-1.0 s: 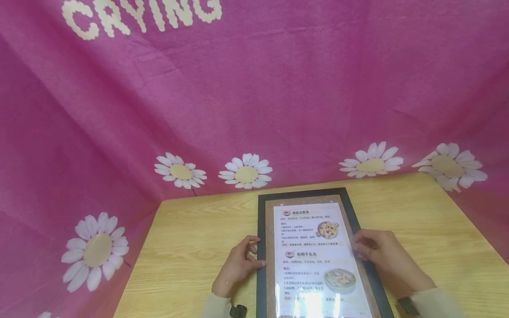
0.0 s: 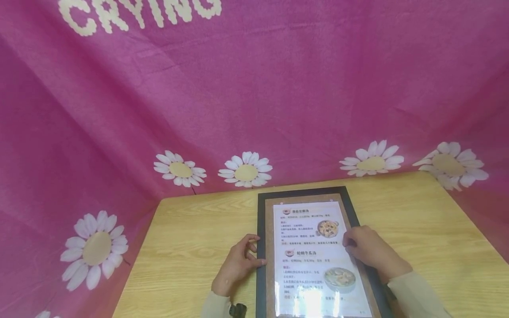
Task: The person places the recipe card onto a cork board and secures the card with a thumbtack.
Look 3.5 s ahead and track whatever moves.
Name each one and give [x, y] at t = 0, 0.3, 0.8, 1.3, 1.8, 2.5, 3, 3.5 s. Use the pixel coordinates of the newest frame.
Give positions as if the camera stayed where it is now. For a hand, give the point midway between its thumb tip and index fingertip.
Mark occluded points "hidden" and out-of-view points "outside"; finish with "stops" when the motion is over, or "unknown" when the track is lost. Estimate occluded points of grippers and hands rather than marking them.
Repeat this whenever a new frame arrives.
small clear thumbtack: [344, 246] [338, 250] [332, 250] [317, 272] [292, 298] [283, 314] stops
right hand: [344, 244] [337, 248] [333, 252] [320, 271] [302, 297] [287, 314] [287, 315] [292, 310]

